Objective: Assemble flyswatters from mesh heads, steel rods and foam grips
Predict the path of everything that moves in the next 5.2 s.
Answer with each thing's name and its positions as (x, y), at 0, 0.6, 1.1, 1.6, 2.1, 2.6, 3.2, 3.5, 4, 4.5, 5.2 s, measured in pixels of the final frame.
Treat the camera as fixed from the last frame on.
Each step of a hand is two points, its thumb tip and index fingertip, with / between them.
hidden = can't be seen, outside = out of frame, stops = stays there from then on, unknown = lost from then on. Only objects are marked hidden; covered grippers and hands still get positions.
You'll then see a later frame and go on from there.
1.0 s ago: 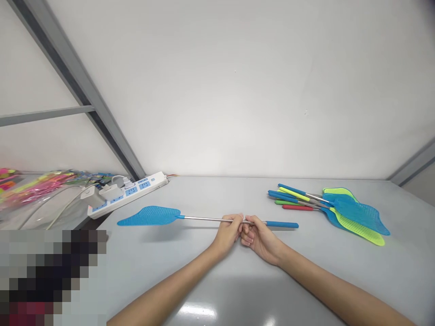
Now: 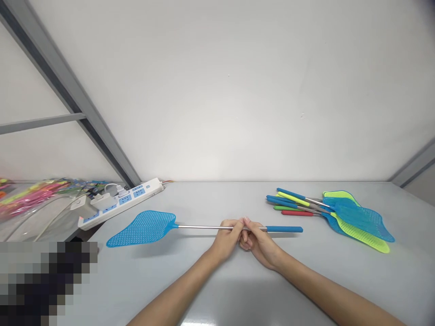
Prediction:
blue telescopic flyswatter: (209, 227) (212, 226) (210, 231) (211, 241) (214, 251) (216, 244) (214, 237) (213, 232) (214, 223) stops
left hand: (245, 218)/(246, 242) (242, 218)/(245, 245) (248, 222)/(247, 244) (251, 231)/(250, 247) (247, 231)/(257, 241) (247, 223)/(247, 248) (244, 220)/(237, 243) (242, 218)/(233, 238) (240, 215)/(227, 231) (235, 214)/(222, 229) (234, 214)/(220, 228)
right hand: (249, 219)/(249, 242) (245, 220)/(246, 244) (247, 220)/(248, 243) (246, 221)/(253, 243) (244, 227)/(257, 237) (247, 223)/(261, 233) (248, 218)/(262, 231) (249, 217)/(261, 230) (250, 215)/(262, 229) (251, 215)/(262, 227) (255, 215)/(266, 227)

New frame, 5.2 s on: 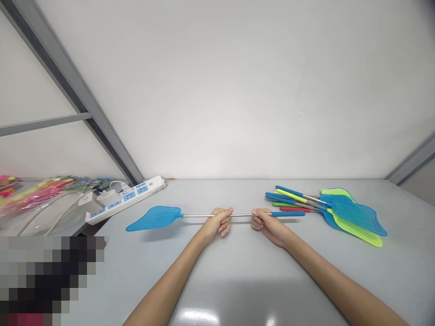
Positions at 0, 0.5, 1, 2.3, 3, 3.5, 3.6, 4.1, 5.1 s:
blue telescopic flyswatter: (215, 216) (216, 215) (216, 215) (204, 230) (205, 228) (205, 226) stops
left hand: (233, 210)/(220, 223) (231, 209)/(217, 222) (233, 208)/(220, 222) (246, 220)/(246, 241) (245, 223)/(254, 241) (245, 220)/(246, 242) (245, 220)/(243, 241) (245, 221)/(238, 239) (244, 220)/(239, 239)
right hand: (253, 211)/(264, 222) (256, 210)/(266, 222) (258, 209)/(268, 221) (248, 217)/(253, 236) (247, 224)/(254, 239) (247, 219)/(254, 239) stops

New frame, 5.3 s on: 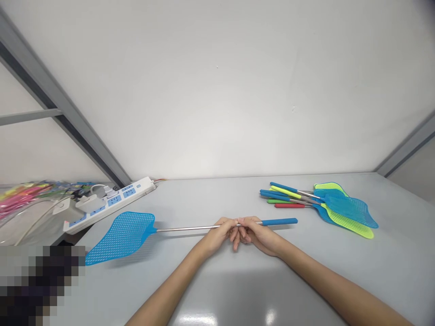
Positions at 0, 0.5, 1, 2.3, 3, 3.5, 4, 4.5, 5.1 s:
left hand: (238, 220)/(233, 240) (237, 220)/(235, 240) (238, 221)/(233, 240) (240, 219)/(243, 242) (236, 216)/(235, 241) (234, 216)/(231, 241) (231, 215)/(229, 239) (229, 214)/(226, 236) (226, 213)/(220, 233)
right hand: (240, 219)/(248, 238) (241, 218)/(248, 238) (241, 218)/(248, 238) (241, 218)/(248, 237) (243, 218)/(256, 229) (245, 218)/(258, 229) (246, 217)/(259, 227) (248, 215)/(261, 225) (250, 214)/(263, 224)

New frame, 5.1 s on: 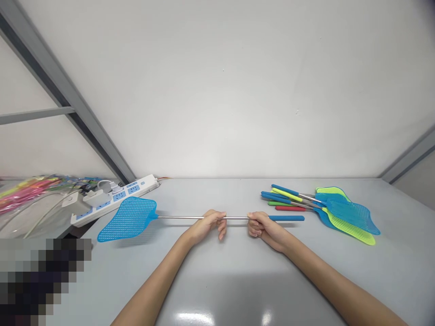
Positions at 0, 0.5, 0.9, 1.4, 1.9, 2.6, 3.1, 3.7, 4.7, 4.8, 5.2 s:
blue telescopic flyswatter: (200, 217) (200, 216) (200, 214) (200, 213) (200, 212) (198, 213) (189, 218) (183, 222) (183, 223) (183, 224) (186, 221)
left hand: (226, 213)/(219, 232) (223, 212)/(213, 227) (220, 210)/(208, 223) (219, 210)/(206, 222) (217, 208)/(204, 220) (221, 209)/(214, 223) (236, 215)/(229, 234) (238, 218)/(237, 238) (237, 218)/(230, 235) (237, 219)/(230, 236) (238, 218)/(229, 233)
right hand: (250, 215)/(262, 225) (250, 215)/(262, 224) (251, 214)/(262, 223) (251, 214)/(264, 224) (251, 213)/(263, 222) (252, 208)/(255, 226) (244, 216)/(240, 238) (246, 214)/(241, 238) (242, 217)/(249, 236) stops

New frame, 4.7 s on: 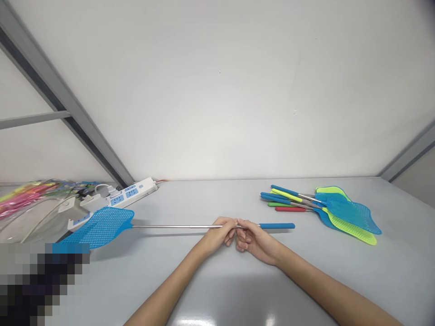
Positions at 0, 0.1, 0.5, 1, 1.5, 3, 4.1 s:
blue telescopic flyswatter: (182, 226) (182, 228) (185, 224) (186, 224) (186, 226) (189, 223) (190, 221)
left hand: (237, 221)/(230, 238) (237, 221)/(230, 238) (238, 220)/(229, 235) (238, 220)/(228, 234) (236, 219)/(225, 234) (234, 218)/(221, 230) (229, 217)/(216, 229)
right hand: (242, 219)/(249, 238) (241, 221)/(250, 238) (242, 221)/(249, 236) (242, 222)/(250, 236) (242, 221)/(251, 231) (244, 221)/(256, 230) (247, 220)/(259, 230)

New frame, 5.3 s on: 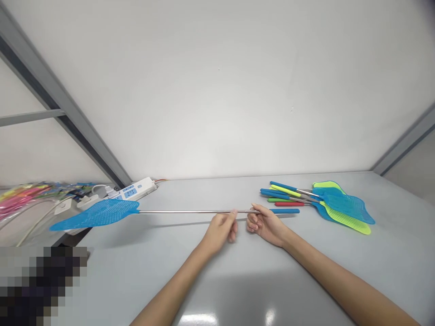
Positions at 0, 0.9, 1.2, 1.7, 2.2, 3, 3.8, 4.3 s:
blue telescopic flyswatter: (185, 212) (187, 228) (187, 226) (199, 223) (212, 225) (215, 225) (219, 226) (221, 225)
left hand: (238, 213)/(237, 234) (237, 225)/(241, 230) (238, 228)/(240, 234) (248, 229)/(241, 231) (253, 239)/(241, 237) (254, 237)/(242, 236) stops
right hand: (255, 203)/(260, 220) (247, 216)/(254, 234) (247, 218)/(256, 240) (250, 220)/(260, 239) (256, 227)/(270, 243) (268, 229)/(284, 246) (281, 231)/(300, 250) (287, 231)/(307, 248)

